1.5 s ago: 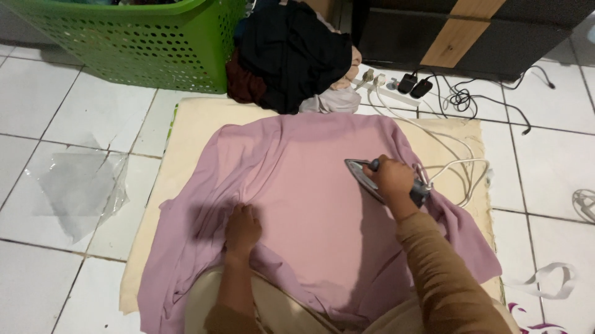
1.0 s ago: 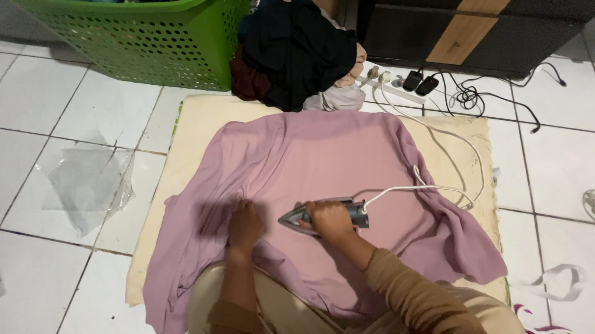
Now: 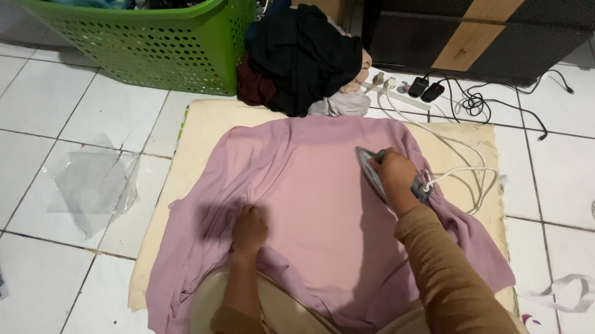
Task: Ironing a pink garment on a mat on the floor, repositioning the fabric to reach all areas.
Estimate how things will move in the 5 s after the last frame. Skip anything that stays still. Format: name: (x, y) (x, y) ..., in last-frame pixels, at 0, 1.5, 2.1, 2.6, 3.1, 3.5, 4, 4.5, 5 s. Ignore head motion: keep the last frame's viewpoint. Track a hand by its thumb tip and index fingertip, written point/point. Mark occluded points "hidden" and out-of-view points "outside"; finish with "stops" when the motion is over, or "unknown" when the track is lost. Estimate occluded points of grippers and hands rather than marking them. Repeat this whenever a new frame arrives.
grey electric iron: (389, 176) (379, 205) (356, 240) (388, 182) (331, 221) (319, 213) (395, 194) (351, 242) (368, 213)
left hand: (259, 220)/(256, 211) (259, 218)/(256, 209) (260, 218)/(256, 208) (260, 218)/(257, 208) (257, 216)/(254, 206) (257, 215)/(257, 208) (260, 224)/(263, 214) (263, 228)/(269, 219) (263, 227)/(271, 220)
right hand: (366, 162)/(385, 163) (362, 203)/(374, 195) (338, 252)/(346, 240) (372, 177)/(383, 171) (320, 221)/(322, 216) (299, 218)/(308, 205) (374, 186)/(391, 182) (335, 248)/(341, 235) (349, 213)/(361, 204)

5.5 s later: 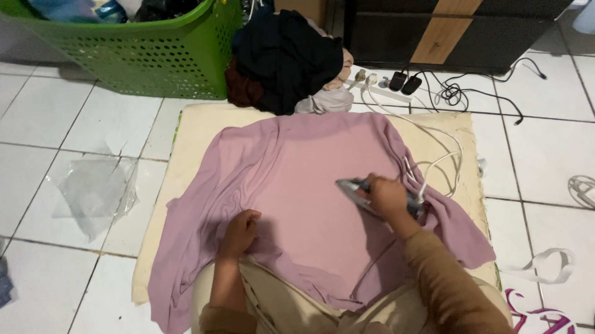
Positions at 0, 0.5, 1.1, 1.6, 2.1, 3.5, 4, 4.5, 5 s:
grey electric iron: (378, 198) (321, 234) (371, 191) (363, 217) (345, 228) (460, 143) (456, 148) stops
pink garment: (312, 210) (312, 210) (312, 210) (312, 210) (312, 210) (312, 210) (310, 215) (312, 207) (310, 189)
left hand: (252, 222)/(260, 215) (253, 219)/(262, 214) (255, 220)/(263, 214) (255, 220)/(263, 215) (254, 221)/(262, 215) (261, 220)/(266, 215) (256, 204)/(249, 190) (252, 184)/(249, 178) (282, 207)/(269, 182)
right hand: (360, 196)/(372, 189) (308, 241)/(311, 226) (352, 186)/(368, 181) (346, 221)/(358, 211) (329, 234)/(337, 223) (485, 146)/(475, 153) (402, 198)/(404, 192) (410, 184)/(416, 184) (380, 202)/(375, 193)

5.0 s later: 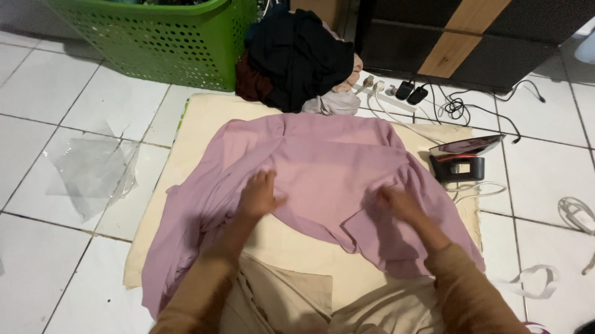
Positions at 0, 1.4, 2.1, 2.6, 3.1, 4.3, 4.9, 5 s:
grey electric iron: (461, 159) (461, 159) (461, 159) (461, 159) (461, 160) (374, 238) (367, 245) (361, 246)
left hand: (283, 201)/(273, 175) (223, 218)/(229, 219) (228, 226)/(229, 219) (226, 220)/(222, 207) (223, 224)/(223, 209) (225, 220)/(224, 207) stops
right hand: (380, 205)/(376, 196) (369, 250)/(368, 244) (406, 260)/(403, 271) (472, 192)/(492, 192) (460, 172)/(470, 170) (363, 235)/(367, 223) (356, 252)/(359, 239) (350, 250)/(353, 236)

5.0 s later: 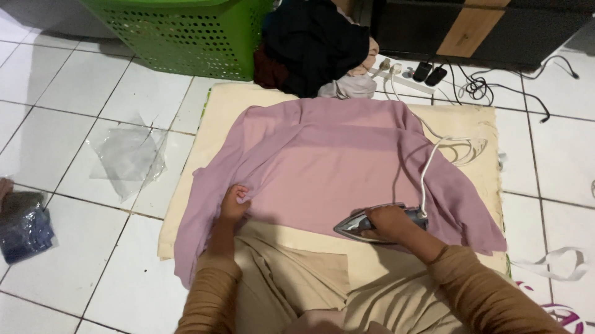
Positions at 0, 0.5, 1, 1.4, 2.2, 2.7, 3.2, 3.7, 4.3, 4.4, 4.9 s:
grey electric iron: (380, 224) (352, 222) (307, 220) (312, 216) (378, 227) (389, 186) (336, 214) (328, 211) (390, 211) (373, 222) (343, 199)
left hand: (250, 201)/(247, 190) (251, 214)/(249, 203) (238, 209)/(244, 208) (238, 210)/(245, 211) (241, 212)/(245, 205) (241, 210)/(244, 207) (242, 210)/(245, 208) (242, 210)/(246, 208) (252, 213)/(247, 207) stops
right hand: (369, 231)/(373, 218) (339, 225)/(349, 213) (294, 223)/(301, 211) (299, 215)/(308, 205) (363, 227)/(374, 215) (373, 182)/(386, 174) (321, 216)/(330, 203) (315, 213)/(324, 202) (377, 208)/(387, 198) (359, 223)/(369, 211) (332, 197)/(340, 189)

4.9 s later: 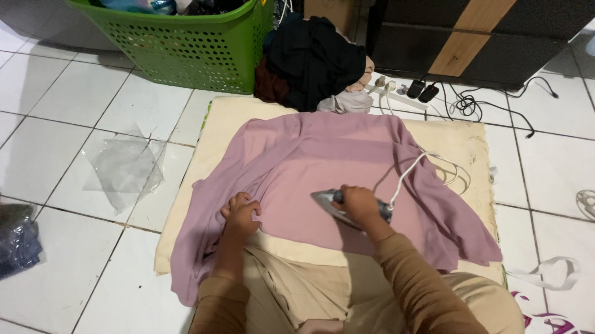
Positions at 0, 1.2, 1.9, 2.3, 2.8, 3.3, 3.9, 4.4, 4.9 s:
grey electric iron: (351, 207) (305, 204) (405, 204) (389, 232) (506, 127) (510, 138) (494, 135) (501, 136) (501, 136)
pink garment: (330, 187) (331, 188) (331, 188) (331, 188) (331, 188) (331, 188) (331, 188) (330, 191) (337, 222)
left hand: (257, 224)/(256, 217) (251, 209)/(254, 201) (251, 207)/(256, 201) (253, 207)/(258, 201) (252, 209)/(258, 199) (253, 209)/(259, 200) (259, 211)/(259, 198) (260, 199)/(262, 198) (331, 275)/(336, 271)
right hand: (337, 206)/(344, 197) (286, 205)/(295, 196) (390, 190)/(407, 194) (376, 217)/(385, 210) (520, 120)/(520, 135) (523, 138)/(520, 149) (496, 146)/(503, 152) (431, 216)/(422, 205) (524, 277)/(554, 270)

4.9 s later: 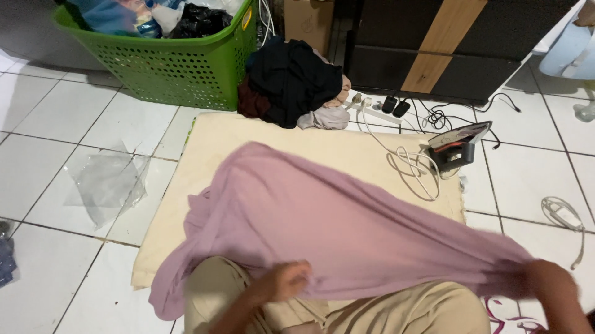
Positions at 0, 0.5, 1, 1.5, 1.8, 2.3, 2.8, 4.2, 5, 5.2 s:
pink garment: (311, 232) (326, 246) (320, 237) (321, 242) (312, 270) (314, 266) (313, 250) (324, 248) (316, 229) (315, 231)
left hand: (301, 282)/(307, 278) (289, 221)/(287, 209) (227, 174)/(228, 174) (184, 174)/(192, 178) (184, 194)/(197, 210) (202, 230)/(196, 216) (176, 191)/(185, 196) (246, 179)/(245, 180) (247, 150)/(246, 148) (266, 168)/(249, 150)
right hand: (489, 280)/(517, 273) (400, 223)/(401, 220) (386, 202)/(388, 195) (443, 252)/(444, 248) (361, 285)/(347, 258) (396, 243)/(384, 250) (401, 238)/(393, 243) (394, 203)/(391, 209) (394, 172)/(399, 173) (391, 177)/(398, 170)

